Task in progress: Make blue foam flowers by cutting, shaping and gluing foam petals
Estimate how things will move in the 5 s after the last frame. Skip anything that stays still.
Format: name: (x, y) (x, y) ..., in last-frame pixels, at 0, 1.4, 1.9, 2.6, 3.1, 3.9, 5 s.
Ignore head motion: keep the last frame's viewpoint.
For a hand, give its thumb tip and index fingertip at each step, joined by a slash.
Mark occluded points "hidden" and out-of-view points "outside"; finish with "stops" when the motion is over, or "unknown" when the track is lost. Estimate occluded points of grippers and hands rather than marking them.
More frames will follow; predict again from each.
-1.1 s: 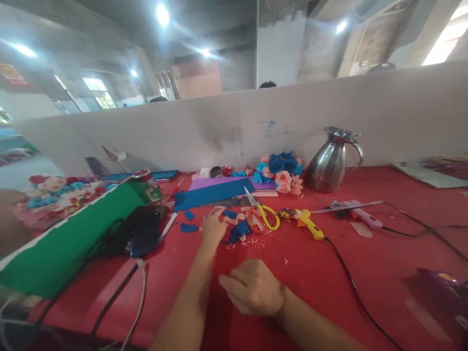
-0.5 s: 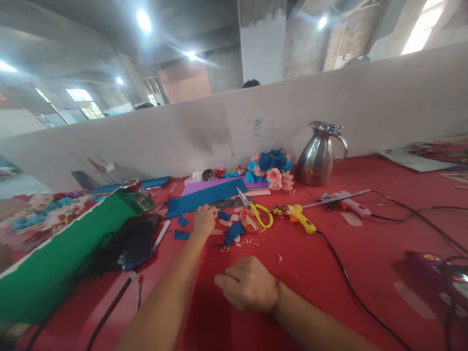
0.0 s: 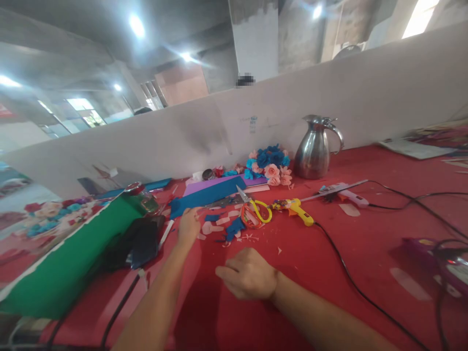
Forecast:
scissors with yellow and orange handles: (252, 205) (252, 205) (252, 205) (252, 205) (251, 205) (256, 211) (263, 210)
yellow glue gun: (299, 211) (299, 211) (294, 201) (295, 199) (306, 209) stops
bunch of blue foam petals: (235, 228) (235, 228) (235, 228) (235, 228) (235, 228) (245, 233) (236, 240)
left hand: (195, 218)/(202, 210) (220, 221)/(222, 220) (220, 217)/(223, 215) (219, 216)/(221, 211) (230, 226)/(233, 227) (253, 232)/(254, 222) (193, 210)/(190, 214)
right hand: (227, 274)/(227, 279) (260, 225)/(259, 226) (302, 212)/(303, 208) (294, 205)/(297, 198) (255, 217)/(255, 209) (263, 209)/(260, 211) (250, 225)/(247, 223)

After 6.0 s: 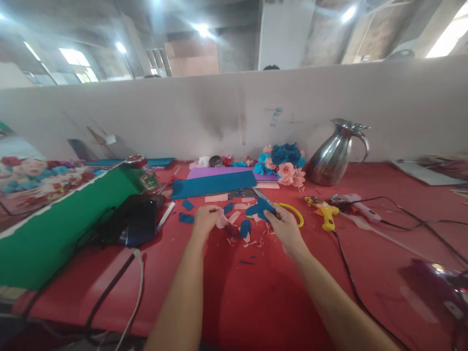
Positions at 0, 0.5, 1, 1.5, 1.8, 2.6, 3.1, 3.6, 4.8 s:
bunch of blue foam petals: (260, 209) (253, 221) (255, 219) (255, 219) (256, 217) (247, 230) (245, 230) (251, 220) (242, 214)
pink foam petal: (221, 219) (224, 220) (233, 221) (212, 218) (206, 221) stops
left hand: (221, 211)/(222, 215) (229, 208)/(227, 213) (239, 212)/(237, 214) (215, 209)/(215, 206) (243, 223)/(242, 224) (243, 234)/(244, 229) (242, 228)/(242, 226) (252, 213)/(251, 216) (249, 211)/(245, 213)
right hand: (264, 211)/(262, 211) (260, 216)/(260, 210) (264, 209)/(264, 213) (265, 210)/(265, 212) (266, 210)/(265, 212) (259, 225)/(252, 221) (262, 215)/(260, 214) (256, 219)/(256, 210) (261, 210)/(261, 209)

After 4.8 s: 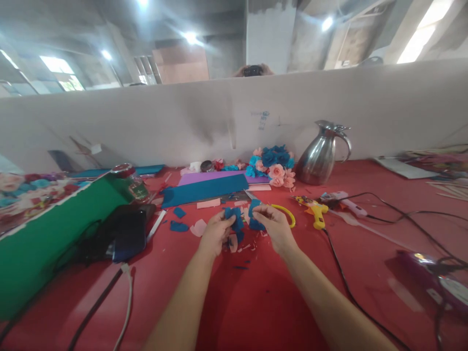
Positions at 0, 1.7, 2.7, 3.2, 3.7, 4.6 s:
bunch of blue foam petals: (235, 218) (239, 226) (189, 210) (225, 224) stops
left hand: (241, 215)/(237, 217) (241, 225)/(240, 223) (195, 206)/(188, 211) (229, 226)/(225, 220) (216, 219)/(214, 213) (204, 217)/(201, 211)
right hand: (253, 214)/(253, 213) (250, 226)/(244, 215) (216, 235)/(214, 222) (251, 232)/(248, 227) (276, 220)/(275, 215) (279, 223)/(276, 213)

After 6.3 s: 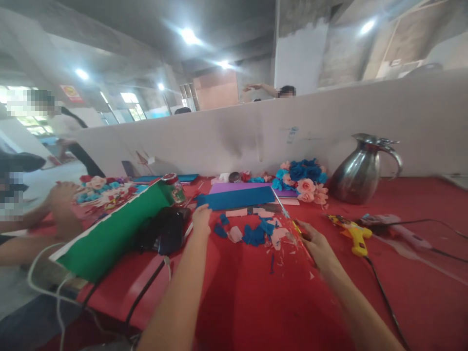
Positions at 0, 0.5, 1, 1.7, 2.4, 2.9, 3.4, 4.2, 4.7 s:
scissors with yellow and orange handles: (295, 227) (295, 226) (297, 225) (283, 263) (227, 257) (241, 245) (246, 243) (243, 252) (242, 252)
long blue foam strip: (236, 198) (236, 198) (234, 184) (231, 196) (229, 211) (241, 203) (241, 203) (245, 207) (246, 206)
left hand: (209, 211)/(209, 205) (213, 202)/(206, 198) (207, 177)/(203, 178) (216, 203)/(211, 203) (204, 221)/(200, 218) (198, 213)/(209, 215) (209, 213)/(208, 215) (210, 214)/(205, 212) (215, 214)/(207, 214)
right hand: (290, 236)/(290, 222) (290, 233)/(294, 238) (287, 231)/(292, 236) (286, 260)/(275, 254) (219, 248)/(220, 259) (241, 236)/(234, 238) (245, 233)/(238, 237) (238, 238)/(236, 245) (238, 238)/(235, 245)

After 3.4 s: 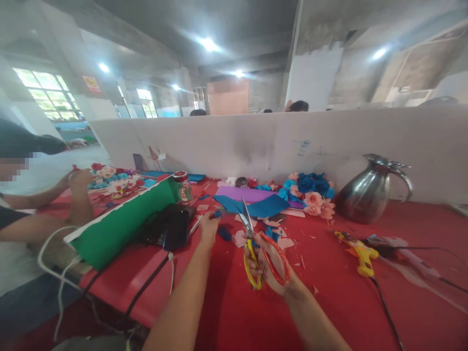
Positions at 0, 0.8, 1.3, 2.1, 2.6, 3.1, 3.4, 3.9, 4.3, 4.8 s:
scissors with yellow and orange handles: (254, 246) (252, 255) (252, 255) (252, 255) (250, 254) (250, 255) (250, 255) (248, 258) (250, 258) (253, 258)
long blue foam strip: (251, 207) (253, 211) (255, 210) (251, 212) (249, 212) (249, 213) (249, 214) stops
left hand: (217, 213)/(215, 214) (220, 214)/(214, 212) (225, 214)/(216, 214) (224, 228)/(215, 216) (222, 232)/(210, 214) (223, 233)/(213, 215) (222, 234)/(211, 216) (218, 231)/(214, 219) (227, 233)/(221, 227) (230, 236)/(224, 231)
right hand: (255, 236)/(246, 240) (248, 240)/(243, 247) (248, 240)/(243, 247) (248, 241)/(244, 250) (248, 243)/(243, 251) (246, 245)/(244, 253) (244, 247)/(244, 253) (240, 252)/(239, 255) (244, 248)/(244, 256) (239, 247)/(245, 261)

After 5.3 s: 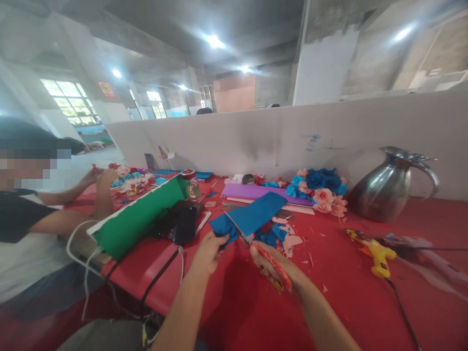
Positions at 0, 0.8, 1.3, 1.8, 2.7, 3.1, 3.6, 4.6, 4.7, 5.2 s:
scissors with yellow and orange handles: (259, 254) (270, 238) (307, 237) (311, 237) (325, 246) stops
long blue foam strip: (255, 214) (258, 219) (261, 213) (253, 198) stops
blue foam rectangle: hidden (215, 225) (239, 224) (232, 183) (278, 228) (279, 227) (284, 229) (282, 230) (281, 228) (285, 227)
left hand: (234, 237)/(226, 237) (226, 233)/(222, 231) (232, 229)/(230, 231) (239, 191)/(234, 193) (279, 225)/(277, 224) (281, 226)/(276, 227) (289, 232)/(285, 222) (281, 231)/(280, 225) stops
right hand: (249, 245)/(255, 258) (265, 228)/(258, 233) (300, 224)/(300, 233) (312, 241)/(312, 232) (288, 236)/(289, 237) (293, 231)/(295, 224) (290, 230)/(291, 234) (293, 240)/(282, 227) (290, 239)/(281, 233) (290, 227)/(292, 238)

